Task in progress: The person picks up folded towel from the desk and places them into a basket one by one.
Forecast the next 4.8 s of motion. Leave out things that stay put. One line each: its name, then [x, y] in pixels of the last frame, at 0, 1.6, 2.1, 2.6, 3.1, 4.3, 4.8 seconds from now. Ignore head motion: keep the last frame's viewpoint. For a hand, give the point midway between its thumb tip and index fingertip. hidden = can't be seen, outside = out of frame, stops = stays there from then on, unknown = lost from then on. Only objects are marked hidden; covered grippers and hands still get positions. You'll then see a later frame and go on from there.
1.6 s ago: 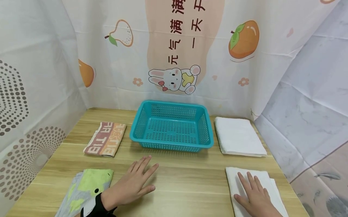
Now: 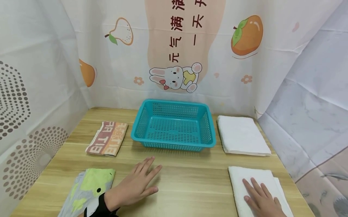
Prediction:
folded white towel: [259, 193] hidden [252, 189] [247, 191] [245, 191] [238, 189] [235, 190]
left hand: [162, 178] [161, 178] [162, 177] [162, 179] [158, 193] [154, 201] [153, 201]

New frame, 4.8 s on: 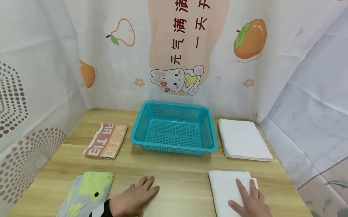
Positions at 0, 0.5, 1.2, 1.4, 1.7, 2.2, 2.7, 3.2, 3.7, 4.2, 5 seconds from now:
folded white towel: [236, 196] [234, 196] [230, 195] [229, 194] [229, 194] [229, 192] [228, 191] [225, 192] [224, 193] [223, 195] [221, 193]
left hand: [153, 206] [152, 206] [152, 205] [152, 205] [154, 205] [159, 204] [160, 201] [159, 202] [158, 204] stops
right hand: [237, 191] [234, 191] [231, 191] [230, 191] [230, 190] [230, 190] [230, 190] [227, 190] [225, 191] [224, 191] [222, 191]

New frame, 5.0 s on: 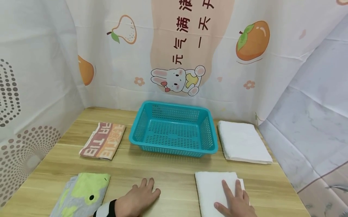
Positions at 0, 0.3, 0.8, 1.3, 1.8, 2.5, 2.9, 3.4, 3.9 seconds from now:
folded white towel: [221, 197] [219, 196] [216, 196] [214, 196] [212, 197] [210, 197] [208, 198] [206, 198] [202, 197]
right hand: [222, 195] [221, 194] [218, 193] [216, 192] [217, 193] [214, 194] [213, 195] [210, 194] [207, 193]

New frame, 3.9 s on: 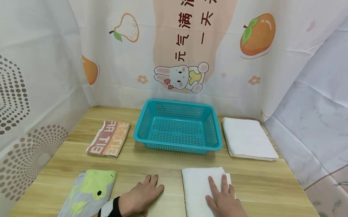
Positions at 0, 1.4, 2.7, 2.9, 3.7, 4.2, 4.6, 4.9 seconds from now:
folded white towel: [207, 193] [205, 196] [203, 196] [201, 195] [197, 192] [195, 192] [192, 193] [192, 193]
left hand: [153, 203] [154, 204] [155, 205] [156, 206] [163, 191] [166, 192] [168, 187] [169, 186]
right hand: [211, 189] [210, 188] [223, 186] [222, 187] [223, 187] [220, 191] [214, 192] [213, 193]

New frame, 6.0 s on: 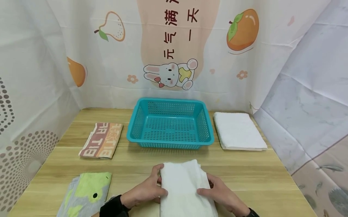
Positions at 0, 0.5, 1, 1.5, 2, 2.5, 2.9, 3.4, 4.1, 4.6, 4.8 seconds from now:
folded white towel: [186, 190] [186, 189] [185, 189] [183, 188] [182, 189] [180, 187] [180, 175] [180, 145] [176, 127] [176, 120] [175, 118]
left hand: [168, 181] [175, 190] [175, 190] [171, 189] [173, 192] [170, 188] [170, 172] [169, 147] [167, 127] [168, 118] [167, 117]
right hand: [200, 183] [198, 184] [198, 184] [204, 178] [194, 190] [195, 189] [196, 176] [197, 151] [192, 130] [190, 120] [189, 119]

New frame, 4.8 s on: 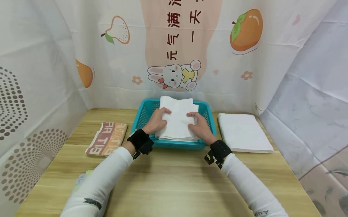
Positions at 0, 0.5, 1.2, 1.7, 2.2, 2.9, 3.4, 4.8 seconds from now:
folded white towel: [178, 119] [176, 122] [175, 126] stops
left hand: [170, 118] [171, 122] [169, 125] [169, 124] [170, 123] [174, 128] [175, 132] [177, 146]
right hand: [191, 120] [188, 124] [188, 127] [189, 125] [189, 125] [189, 122] [187, 128] [190, 147]

